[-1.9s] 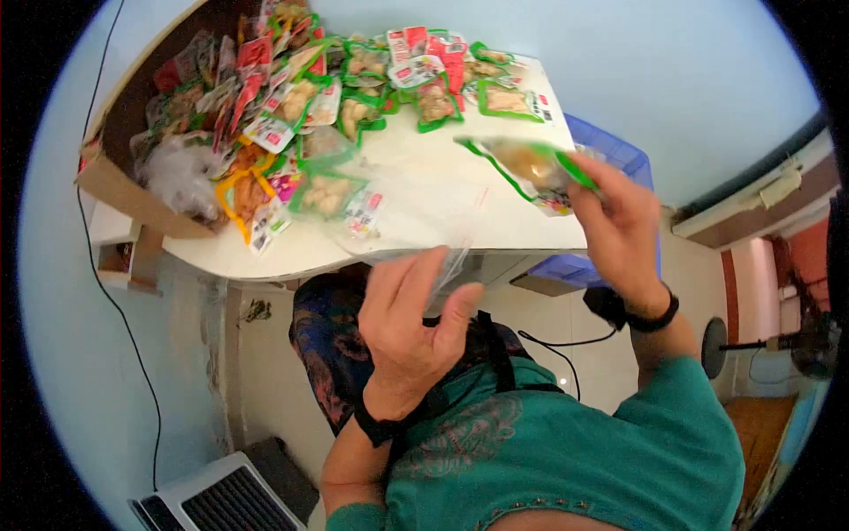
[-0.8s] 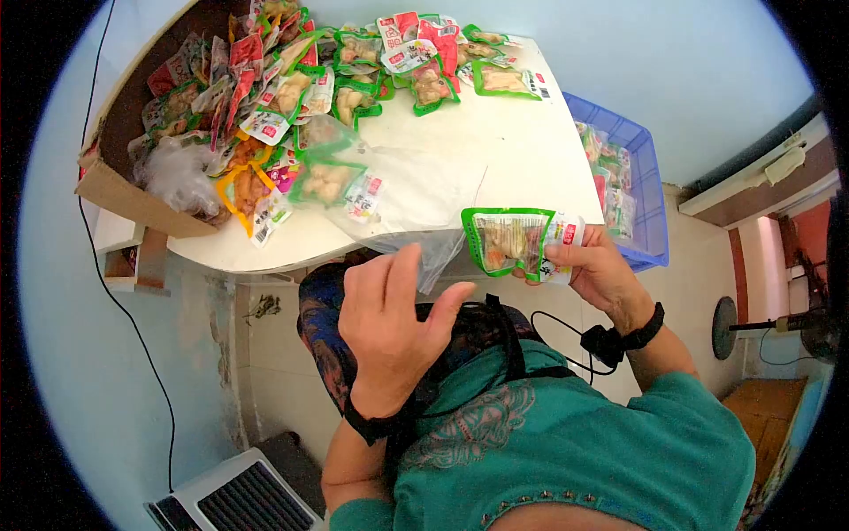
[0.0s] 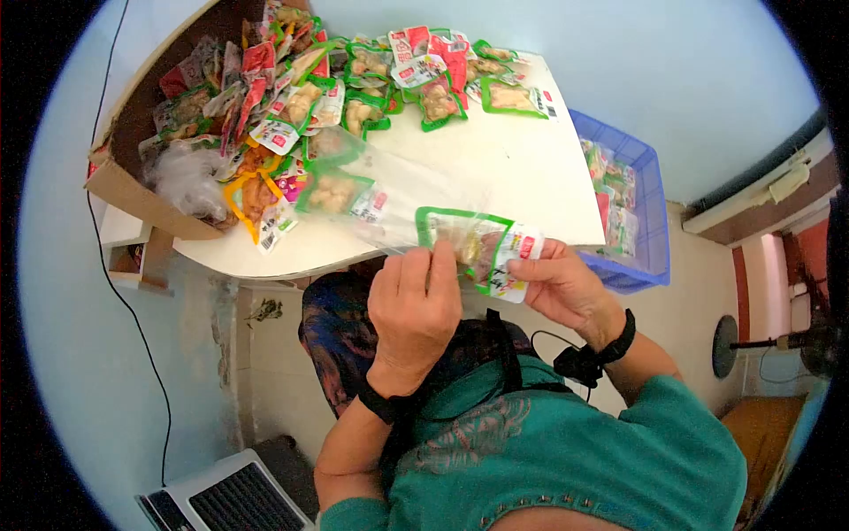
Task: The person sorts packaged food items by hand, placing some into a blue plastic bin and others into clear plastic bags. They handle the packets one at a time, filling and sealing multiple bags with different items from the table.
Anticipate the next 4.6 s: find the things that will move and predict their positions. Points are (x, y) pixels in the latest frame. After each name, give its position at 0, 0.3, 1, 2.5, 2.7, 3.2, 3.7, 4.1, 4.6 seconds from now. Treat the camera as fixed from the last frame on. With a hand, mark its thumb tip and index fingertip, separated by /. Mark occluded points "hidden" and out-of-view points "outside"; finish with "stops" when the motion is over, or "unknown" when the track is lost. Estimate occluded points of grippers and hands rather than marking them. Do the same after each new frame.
clear zip bag with snack packets: (391, 206) (380, 199) (404, 195) (431, 201) (440, 201) (438, 203) stops
green packet of brownish snack: (478, 252) (411, 209) (396, 162) (414, 163) stops
green packet of pale snack: (517, 98) (517, 98) (517, 98) (517, 98) (517, 98) (515, 99) (536, 115) (587, 152) (558, 286)
left hand: (438, 261)/(442, 246) (441, 255)/(445, 236) (469, 267)/(472, 251) (451, 261)/(451, 247) (462, 270)/(459, 254) (444, 283)/(444, 272) (452, 282)/(449, 271) (453, 278)/(453, 263) (465, 264)/(461, 250)
right hand: (513, 260)/(491, 236) (446, 223)/(427, 202) (412, 182)/(403, 161) (533, 237)/(515, 245) (566, 140)/(558, 137) (527, 110)/(533, 87) (541, 135)/(554, 110) (595, 165)/(598, 149) (588, 296)/(580, 266)

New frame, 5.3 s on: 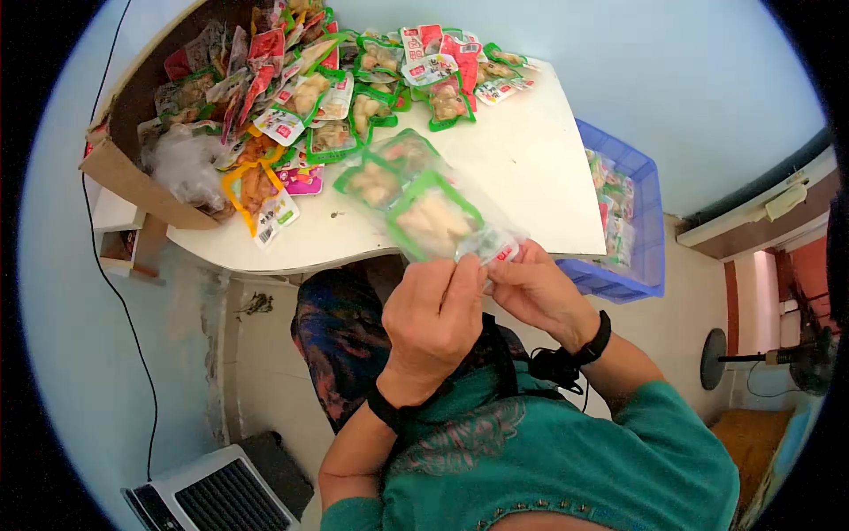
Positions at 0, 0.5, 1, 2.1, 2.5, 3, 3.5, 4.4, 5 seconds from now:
clear zip bag with snack packets: (431, 210) (418, 206) (411, 205) (419, 213) (419, 216) (414, 208) (416, 214) (436, 209) (442, 220)
green packet of brownish snack: (411, 157) (417, 154) (407, 151) (420, 156) (429, 156) (429, 160) stops
green packet of pale snack: (448, 226) (393, 195) (382, 187) stops
red and white snack packet: (463, 61) (463, 61) (463, 61) (463, 61) (463, 61) (463, 61) (463, 61) (467, 67) (551, 110)
left hand: (474, 270)/(471, 258) (475, 272)/(471, 258) (467, 271)/(463, 255) (398, 241)/(401, 218) (390, 235)/(388, 218) (383, 231)/(382, 215) (371, 247)/(379, 224) (391, 256)/(396, 238) (431, 257)/(424, 236)
right hand: (488, 259)/(470, 232) (410, 203)/(397, 190) (394, 200)/(390, 198) (406, 218)/(415, 175) (404, 223)/(425, 182) (423, 253)/(423, 217) (538, 266)/(513, 260) (467, 60)/(475, 59) (584, 150)/(591, 136)

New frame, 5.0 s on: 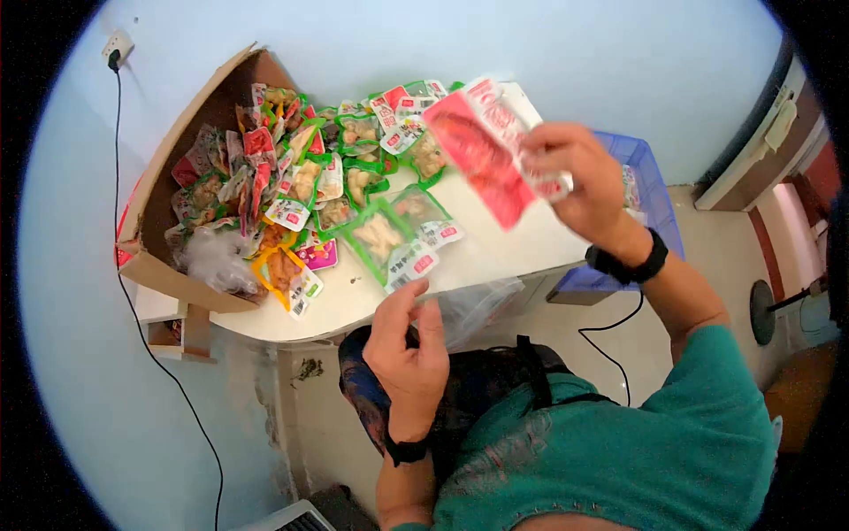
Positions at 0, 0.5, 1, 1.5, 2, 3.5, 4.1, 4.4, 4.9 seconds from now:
clear zip bag with snack packets: (431, 263) (431, 263) (431, 263) (451, 289) (455, 281) (427, 258) (428, 259) (430, 261) (443, 261)
red and white snack packet: (494, 150) (480, 306) (544, 319) (552, 346) (497, 315) (425, 231) (426, 225) (429, 229) (434, 228)
left hand: (427, 303)/(418, 287) (454, 309)/(460, 295) (532, 319)/(534, 309) (477, 342)/(466, 314) (470, 320)/(468, 310) (473, 309)/(478, 296) (472, 311)/(472, 301) (465, 325)/(456, 308) (439, 348)/(452, 305)
right hand: (537, 173)/(532, 163) (569, 309)/(543, 276) (591, 335)/(567, 321) (593, 347)/(576, 346) (542, 321)/(520, 321) (454, 248)/(444, 242) (458, 240)/(444, 238) (476, 270)/(461, 259) (537, 263)/(523, 235)

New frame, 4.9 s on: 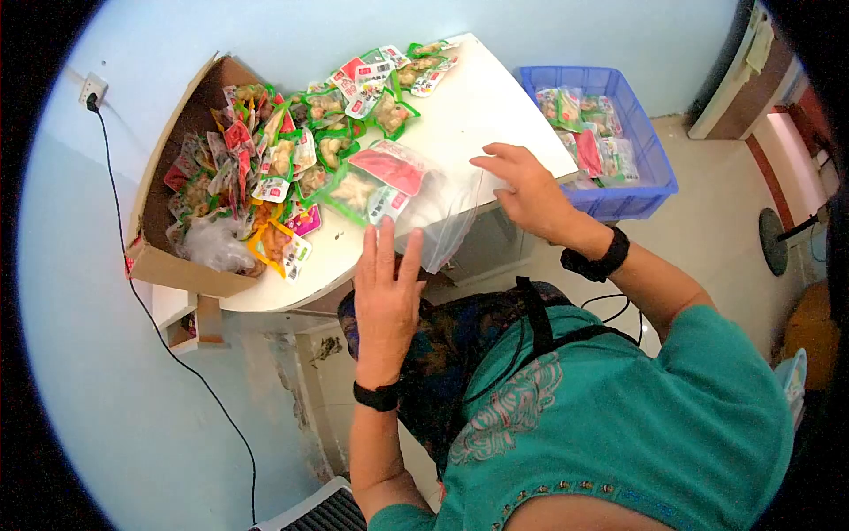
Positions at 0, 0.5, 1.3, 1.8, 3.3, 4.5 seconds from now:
clear zip bag with snack packets: (405, 196) (382, 192) (318, 352) (340, 368) (347, 385) (348, 407)
red and white snack packet: (390, 167) (385, 168) (372, 282) (368, 355) (350, 376) hidden
left hand: (418, 283)/(417, 234) (393, 256)/(389, 222) (254, 398)/(270, 382) (250, 403)/(263, 392) (308, 392)/(302, 395) (293, 444)/(280, 449)
right hand: (500, 186)/(479, 160) (469, 175)/(465, 167) (333, 299)/(333, 301) (313, 304)/(313, 308) (324, 348)/(322, 345) (340, 379)/(342, 375)

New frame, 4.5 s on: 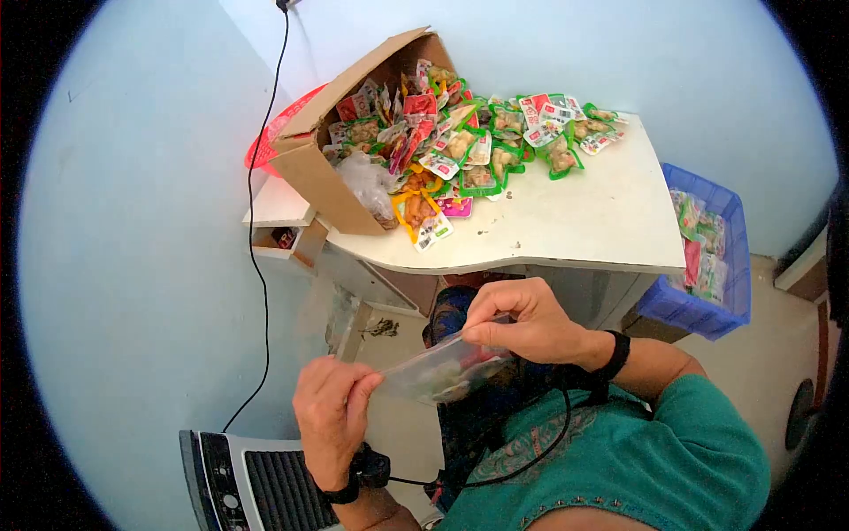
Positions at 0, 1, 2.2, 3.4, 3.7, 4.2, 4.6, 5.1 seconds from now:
clear zip bag with snack packets: (444, 369) (452, 377) (448, 351) (472, 385) (469, 376) (652, 225) (735, 245) (716, 233)
red and white snack packet: hidden hidden hidden (476, 372) (477, 351) hidden hidden hidden
left hand: (379, 377)/(364, 375) (432, 370)/(425, 372) (426, 380)/(415, 374) (456, 369)/(461, 366) (456, 361)/(463, 363) (493, 324)/(498, 338) (507, 326)/(512, 339) (511, 323)/(513, 337)
right hand: (470, 337)/(471, 335) (483, 349)/(486, 343) (477, 364)/(470, 341) (486, 376)/(468, 363) (482, 365)/(473, 354) (681, 240)/(668, 232) (738, 245)/(736, 243) (725, 237)/(720, 235)

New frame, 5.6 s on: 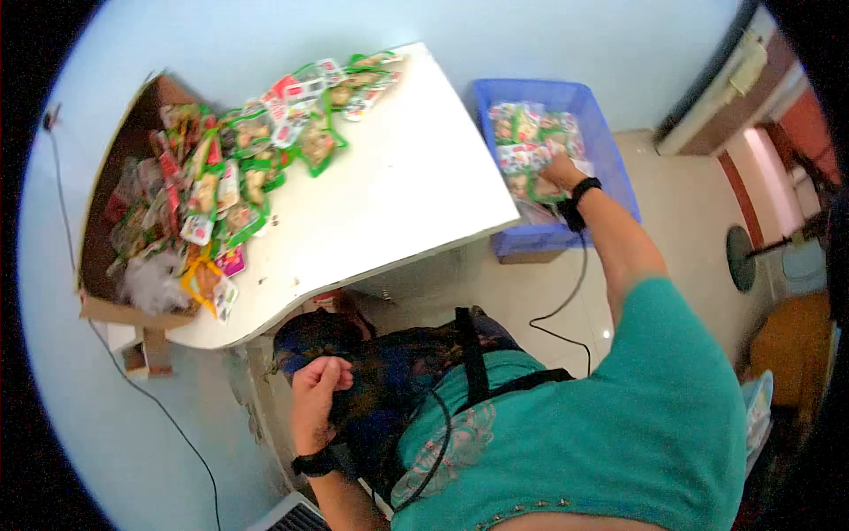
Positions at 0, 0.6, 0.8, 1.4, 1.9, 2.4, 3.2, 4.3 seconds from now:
empty clear plastic bag: hidden hidden hidden (140, 288) (144, 283) (150, 273) (187, 266) (255, 346)
left hand: (335, 359)/(347, 369) (271, 340)/(287, 348) (230, 320)/(245, 322) (214, 284)/(220, 288) (210, 283)/(220, 292) (208, 286)/(220, 292) (184, 319)/(202, 296) (211, 378)/(218, 374)
right hand: (543, 175)/(549, 174) (467, 98)/(468, 83) (286, 159)/(289, 141) (153, 297)/(152, 281) (156, 269)/(157, 271) (160, 232)/(164, 236) (212, 179)/(199, 195) (286, 241)/(286, 232)

